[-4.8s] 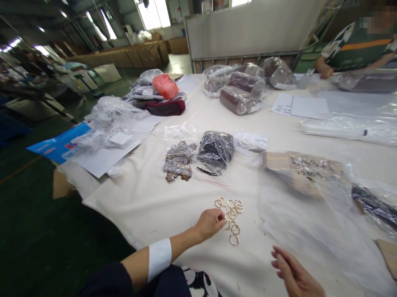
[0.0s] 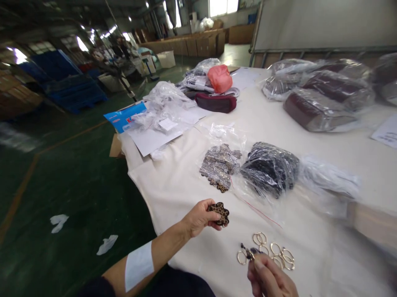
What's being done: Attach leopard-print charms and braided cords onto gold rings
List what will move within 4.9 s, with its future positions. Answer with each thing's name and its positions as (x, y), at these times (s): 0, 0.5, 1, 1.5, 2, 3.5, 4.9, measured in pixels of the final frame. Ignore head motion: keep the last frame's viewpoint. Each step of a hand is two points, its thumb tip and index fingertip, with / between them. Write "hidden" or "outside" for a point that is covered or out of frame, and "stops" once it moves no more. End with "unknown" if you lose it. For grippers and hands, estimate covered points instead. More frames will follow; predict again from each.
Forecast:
gold ring: hidden hidden (257, 270) (271, 282) (268, 291) (252, 290) hidden
dark braided cord: hidden hidden (252, 264) (266, 279) (260, 280) (260, 282) hidden
leopard-print charm: (218, 214) (215, 202) (224, 202) (251, 264) (244, 291) hidden hidden
left hand: (223, 218)/(220, 210) (218, 196)/(217, 194) (227, 195)/(225, 192) (261, 268)/(247, 248) (255, 293)/(249, 268) (250, 293)/(253, 295) (242, 251)/(244, 250)

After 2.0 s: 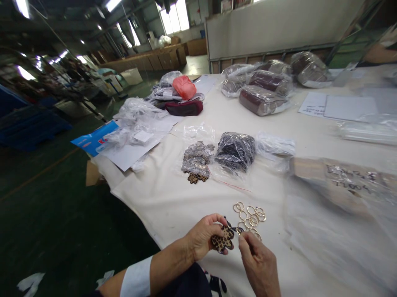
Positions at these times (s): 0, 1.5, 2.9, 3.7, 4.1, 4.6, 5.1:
gold ring: (238, 233) (228, 237) hidden hidden hidden hidden hidden
gold ring: hidden hidden (227, 228) (236, 234) (244, 244) (248, 246) (242, 240)
left hand: (227, 235)/(225, 224) (226, 238)/(229, 240) (226, 221)/(228, 220) (234, 234)/(234, 234) (244, 244)/(244, 243) (249, 246)/(250, 245) (241, 236)/(245, 230)
right hand: (239, 236)/(239, 249) (228, 241)/(228, 251) (293, 265)/(292, 258) (241, 235)/(237, 236) (248, 244)/(242, 256) (252, 246)/(249, 262) (244, 250)/(240, 251)

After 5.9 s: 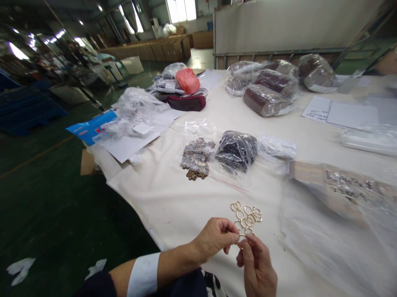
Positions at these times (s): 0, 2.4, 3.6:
gold ring: (242, 241) (235, 210) (225, 217)
dark braided cord: hidden (231, 191) (206, 243)
left hand: (240, 240)/(239, 238) (222, 182)/(219, 180) (222, 219)/(224, 210)
right hand: (245, 245)/(248, 235) (233, 214)/(235, 205) (224, 223)/(226, 210)

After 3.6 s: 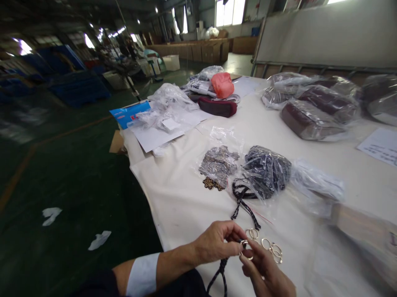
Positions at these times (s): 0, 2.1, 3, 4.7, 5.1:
gold ring: (246, 250) hidden (251, 287) hidden hidden
dark braided cord: (220, 273) hidden (244, 292) hidden hidden
leopard-print charm: (210, 183) (219, 218) (236, 278) hidden hidden
left hand: (243, 252)/(246, 240) (228, 201)/(229, 210) (250, 269)/(246, 264) (244, 256)/(248, 255) (268, 278)/(267, 280)

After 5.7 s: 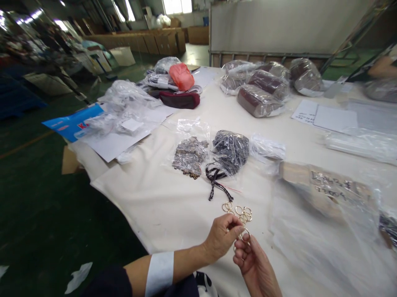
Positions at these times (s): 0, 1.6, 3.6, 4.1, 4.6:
gold ring: (244, 236) (234, 225) hidden (235, 208) (230, 223)
dark braided cord: (223, 190) (223, 190) (221, 177) (218, 212) (229, 219)
left hand: (242, 226)/(242, 228) (232, 228)/(233, 226) (209, 176)/(210, 175) (220, 199)/(222, 199) (226, 222)/(226, 216)
right hand: (250, 236)/(242, 236) (234, 227)/(236, 223) unknown

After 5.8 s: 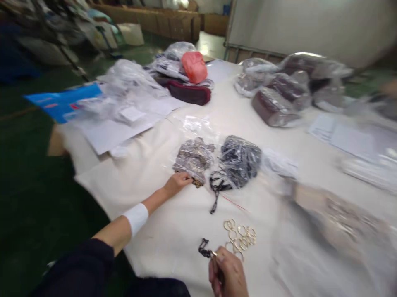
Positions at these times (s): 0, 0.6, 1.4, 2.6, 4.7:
gold ring: hidden (223, 262) (240, 276) (225, 282) hidden
dark braided cord: hidden (218, 258) (238, 279) (238, 274) hidden
left hand: (190, 182)/(193, 183) (194, 179)/(192, 179) (231, 270)/(232, 274) (230, 282)/(223, 272) (223, 250)/(225, 247)

